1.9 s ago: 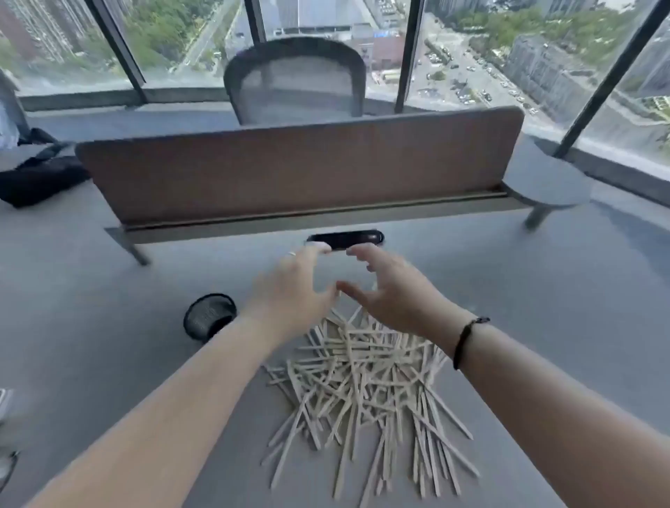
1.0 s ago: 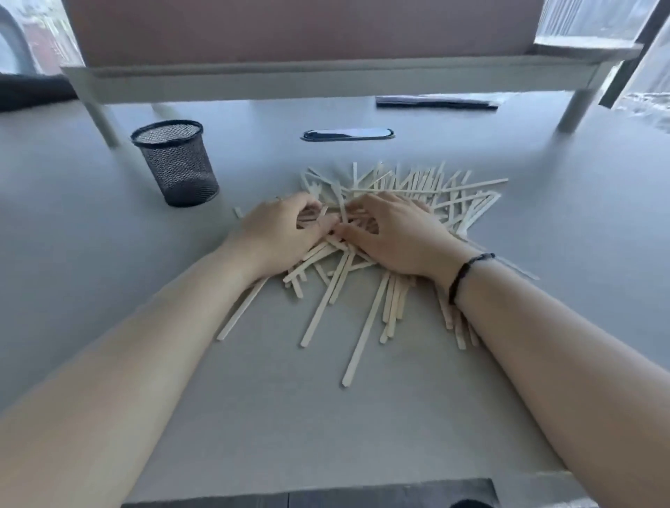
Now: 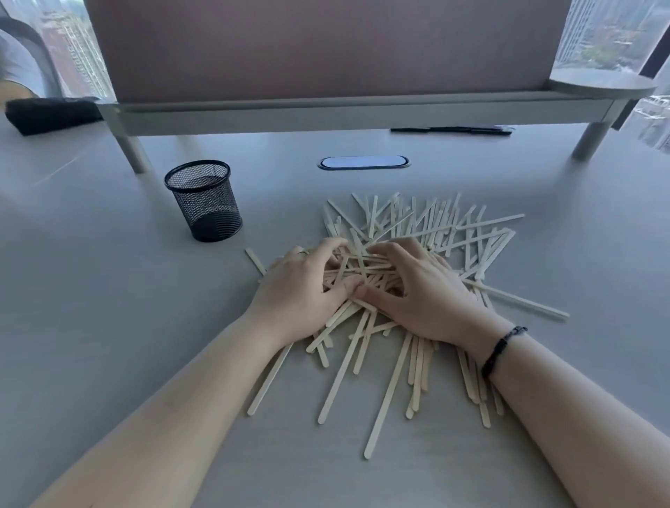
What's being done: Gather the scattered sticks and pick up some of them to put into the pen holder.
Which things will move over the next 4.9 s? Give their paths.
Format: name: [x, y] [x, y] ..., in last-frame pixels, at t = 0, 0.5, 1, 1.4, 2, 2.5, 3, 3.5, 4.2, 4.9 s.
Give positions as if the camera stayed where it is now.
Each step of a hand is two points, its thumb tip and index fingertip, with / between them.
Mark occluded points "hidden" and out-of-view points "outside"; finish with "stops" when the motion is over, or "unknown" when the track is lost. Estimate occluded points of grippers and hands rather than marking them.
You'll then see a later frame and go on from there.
pile of wooden sticks: [387, 278] [386, 270] [384, 267] [389, 269] [394, 264] [396, 251] stops
bundle of wooden sticks: hidden hidden hidden hidden [331, 274] [320, 247] [291, 214] [263, 189] [336, 241] [269, 211]
bundle of wooden sticks: hidden hidden hidden hidden [389, 245] [385, 240] [380, 242] [349, 263] [353, 240] [369, 269]
left hand: [360, 275]/[347, 242] [343, 236]/[342, 234] [331, 220]/[329, 246] [367, 311]/[360, 248] [365, 275]/[350, 262] [343, 238]/[299, 254] [276, 172]/[294, 238] [227, 155]/[271, 217] [336, 216]/[342, 243] [298, 189]/[281, 241]
right hand: [357, 286]/[367, 245] [335, 263]/[352, 251] [351, 238]/[388, 265] [372, 229]/[410, 263] [369, 228]/[412, 259] [366, 241]/[422, 253] [367, 233]/[416, 258] [312, 293]/[376, 260] [319, 244]/[367, 259] [348, 285]/[394, 272]

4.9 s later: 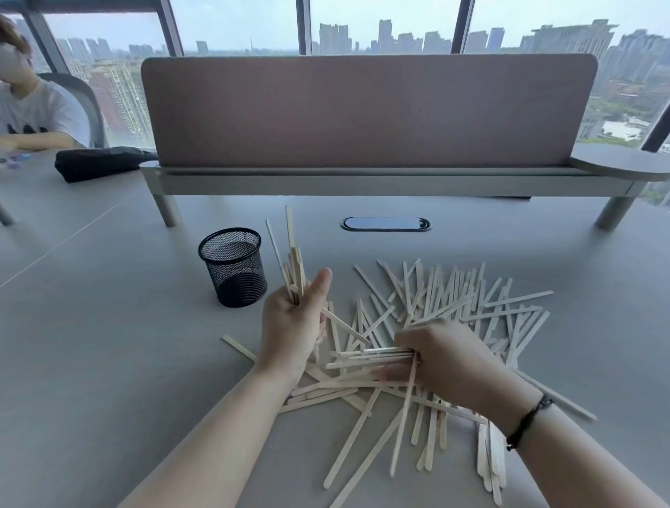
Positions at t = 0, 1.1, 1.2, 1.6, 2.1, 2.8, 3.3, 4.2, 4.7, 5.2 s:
black mesh pen holder: [234, 267] [234, 267] [234, 267] [234, 267] [260, 289] [306, 305] stops
bundle of wooden sticks: [299, 293] [156, 144] [170, 160] [314, 285] stops
bundle of wooden sticks: [398, 356] [396, 357] [393, 358] [384, 360] [384, 357] [407, 314] [373, 306] [414, 320] [268, 209] [293, 269]
left hand: [330, 273]/[309, 321] [220, 130]/[199, 171] [224, 148]/[212, 181] [236, 184]/[229, 184] [264, 223]/[264, 239] [414, 422]/[348, 263] [380, 250]/[393, 276] [447, 286]/[419, 340] [283, 174]/[271, 208] [386, 330]/[372, 289]
right hand: [377, 376]/[423, 359] [385, 369]/[420, 367] [386, 370]/[417, 369] [375, 368]/[412, 366] [376, 366]/[407, 361] [388, 313]/[424, 338] [378, 334]/[381, 329] [415, 366]/[391, 308] [378, 364]/[379, 344] [375, 372]/[377, 342]

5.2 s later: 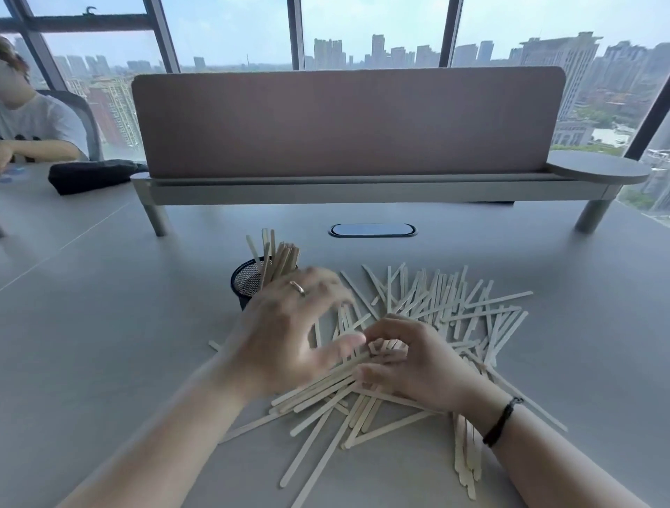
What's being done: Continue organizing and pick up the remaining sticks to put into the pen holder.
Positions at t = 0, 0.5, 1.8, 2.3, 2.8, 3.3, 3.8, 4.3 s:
pile of wooden sticks: [403, 351] [397, 348] [382, 327] [386, 318] [393, 309] stops
bundle of wooden sticks: hidden hidden [339, 361] [338, 362] [329, 359] [318, 350] [311, 345] [318, 334]
bundle of wooden sticks: hidden hidden [468, 427] [448, 368] [438, 365] [415, 363] [402, 355] [400, 337]
left hand: [361, 328]/[349, 290] [375, 426]/[363, 323] [358, 379]/[352, 329] [358, 381]/[358, 335] [339, 373]/[356, 339] [336, 351]/[330, 312] [314, 344]/[321, 330] [324, 334]/[322, 312]
right hand: [354, 371]/[357, 343] [436, 306]/[452, 286] [438, 447]/[469, 395] [456, 377]/[471, 363] [440, 382]/[434, 361] [419, 374]/[402, 365] [401, 365]/[400, 357] [403, 348]/[391, 331]

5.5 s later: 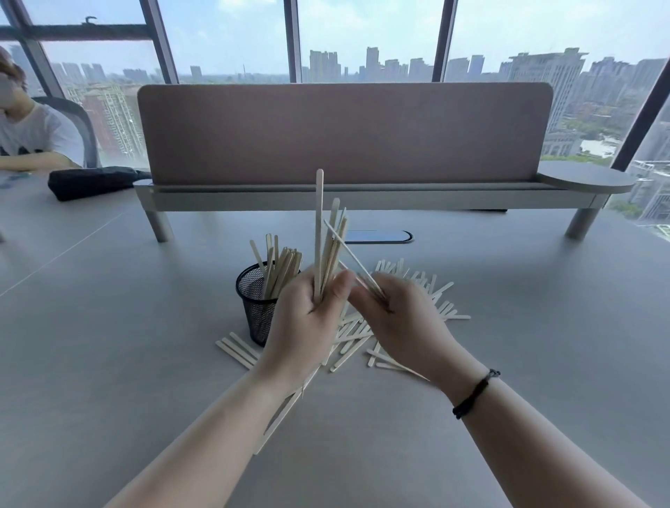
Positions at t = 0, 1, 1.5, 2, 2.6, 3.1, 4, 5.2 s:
pile of wooden sticks: [398, 304] [398, 304] [398, 304] [398, 304] [398, 304] [398, 304] [398, 304] [386, 314]
bundle of wooden sticks: [322, 288] [336, 313] [327, 321] [313, 322] [292, 295] [268, 279] hidden hidden
bundle of wooden sticks: [383, 302] [398, 300] [388, 332] [386, 333] [388, 334] [377, 339] [262, 271] hidden
left hand: [351, 268]/[333, 305] [368, 292]/[363, 325] [359, 282]/[345, 312] [350, 279]/[326, 309] [321, 253]/[304, 311] [260, 209]/[252, 218] [320, 335]/[287, 358] [422, 365]/[406, 309]
right hand: [346, 284]/[385, 311] [370, 267]/[393, 312] [362, 277]/[377, 312] [357, 284]/[384, 322] [354, 283]/[385, 332] [342, 290]/[377, 336] [237, 186]/[249, 205] [394, 311]/[394, 290]

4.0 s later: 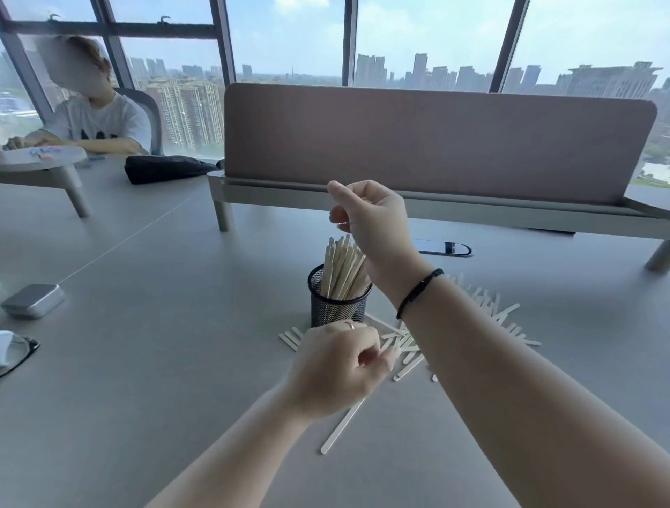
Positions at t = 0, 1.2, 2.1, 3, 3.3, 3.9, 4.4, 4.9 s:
pile of wooden sticks: [445, 325] [444, 329] [448, 336] [449, 339] [449, 337] [433, 347] [423, 345] [429, 348]
left hand: [395, 344]/[359, 362] [496, 389]/[477, 328] [449, 444]/[440, 330] [411, 355]/[437, 342] [438, 345]/[406, 313] [463, 395]/[426, 319] [464, 387]/[416, 316] [461, 376]/[429, 341]
right hand: [329, 186]/[340, 206] [462, 327]/[457, 306] [468, 306]/[481, 291] [457, 312]/[452, 301] [450, 317]/[451, 301] [452, 307]/[465, 289] [430, 343]/[460, 339] [449, 345]/[468, 341]

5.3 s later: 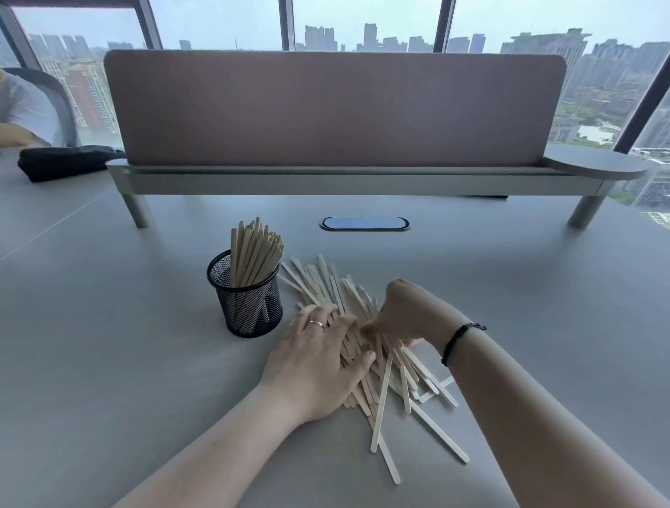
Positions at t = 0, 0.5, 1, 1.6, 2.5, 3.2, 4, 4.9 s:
bundle of wooden sticks: [387, 335] [389, 327] [390, 323] [396, 277] [395, 264] [417, 237] [377, 269] [372, 302]
bundle of wooden sticks: hidden [324, 337] [319, 339] [324, 319] [321, 310] [308, 310] [300, 278] [308, 294]
left hand: [371, 348]/[356, 315] [347, 340]/[337, 321] [341, 333]/[307, 294] [306, 334]/[307, 316] [304, 330]/[307, 316] [295, 309]/[301, 301] [306, 265]/[320, 280] [343, 268]/[311, 320]
right hand: [365, 330]/[390, 330] [389, 313]/[395, 318] [390, 309]/[394, 318] [374, 249]/[383, 266] [368, 236]/[376, 261] [392, 205]/[417, 257] [336, 243]/[374, 293] [341, 256]/[378, 298]

